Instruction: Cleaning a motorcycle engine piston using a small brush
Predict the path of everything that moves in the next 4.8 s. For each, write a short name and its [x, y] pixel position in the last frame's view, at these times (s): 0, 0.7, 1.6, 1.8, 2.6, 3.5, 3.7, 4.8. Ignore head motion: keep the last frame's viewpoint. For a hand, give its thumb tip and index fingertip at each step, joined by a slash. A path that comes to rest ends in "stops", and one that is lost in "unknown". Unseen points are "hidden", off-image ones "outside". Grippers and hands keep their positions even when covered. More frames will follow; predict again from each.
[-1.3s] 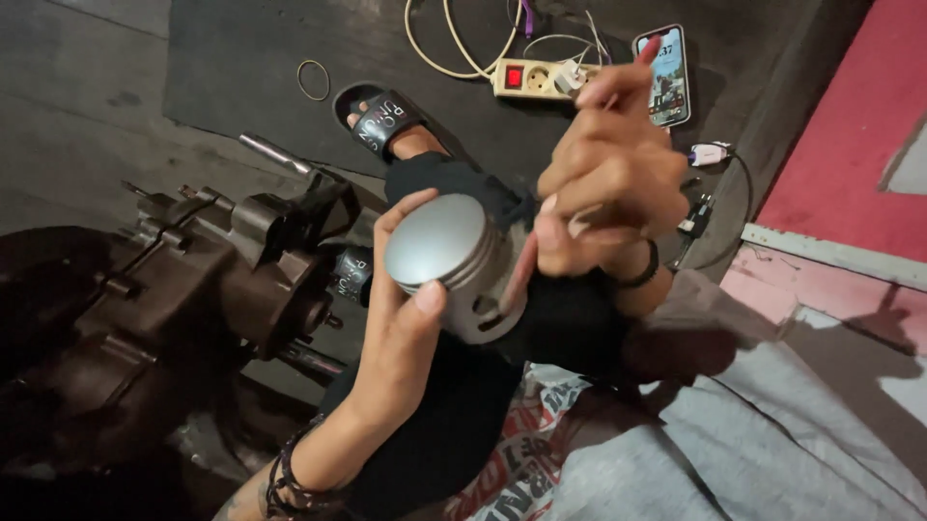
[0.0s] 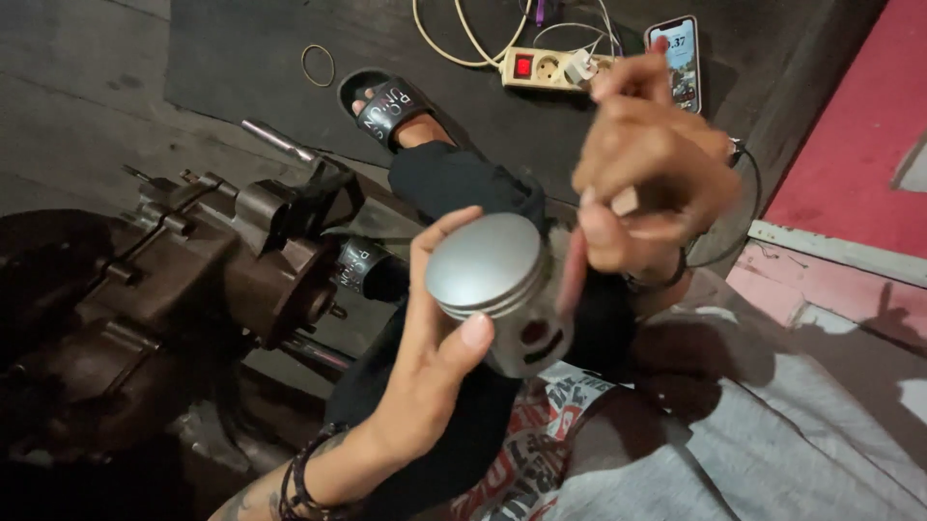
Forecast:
silver engine piston: [501, 292] [482, 294] [526, 339] [511, 343] [524, 338] [439, 338] [405, 326] [466, 320]
small red-handled brush: [611, 181] [581, 207] [625, 212] [584, 265] [584, 194] [287, 303] [390, 219] [429, 152]
left hand: [486, 316]/[465, 210] [481, 323]/[458, 223] [548, 380]/[550, 278] [533, 386]/[538, 283] [542, 380]/[529, 283] [492, 389]/[428, 257] [483, 370]/[389, 264] [533, 347]/[447, 255]
right hand: [572, 214]/[587, 210] [552, 253]/[585, 248] [554, 290]/[569, 288] [570, 293]/[568, 327] [511, 278]/[534, 255] [278, 386]/[229, 311] [389, 270]/[359, 258] [437, 248]/[461, 250]

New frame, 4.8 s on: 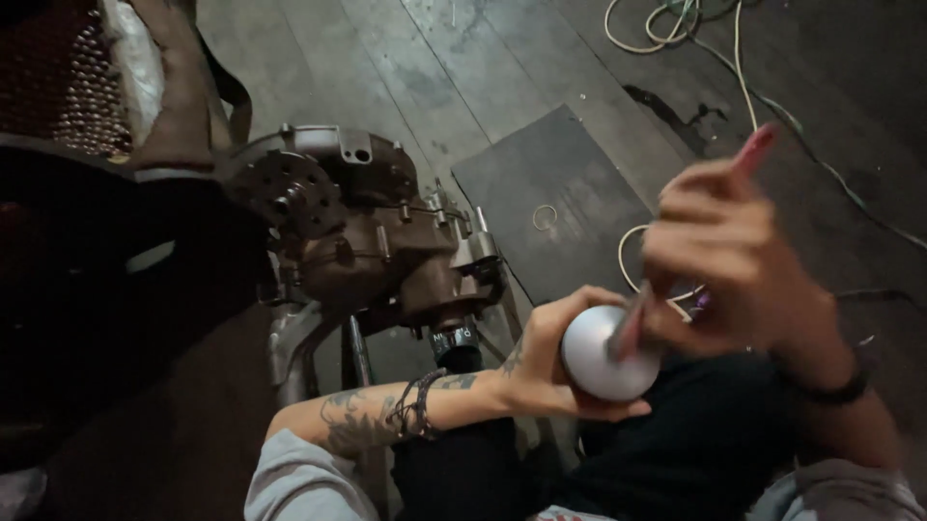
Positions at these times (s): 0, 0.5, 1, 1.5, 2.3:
silver engine piston: [608, 355] [576, 348] [599, 351] [573, 362] [602, 362]
small red-handled brush: [690, 243] [625, 293] [660, 229] [614, 298] [678, 217]
left hand: [637, 402]/[629, 310] [613, 385]/[602, 308] [627, 401]/[619, 312] [628, 410]/[631, 335] [626, 417]/[627, 325]
right hand: [647, 290]/[667, 293] [600, 347]/[607, 329] [619, 285]/[633, 288] [584, 356]/[583, 339] [628, 280]/[644, 277]

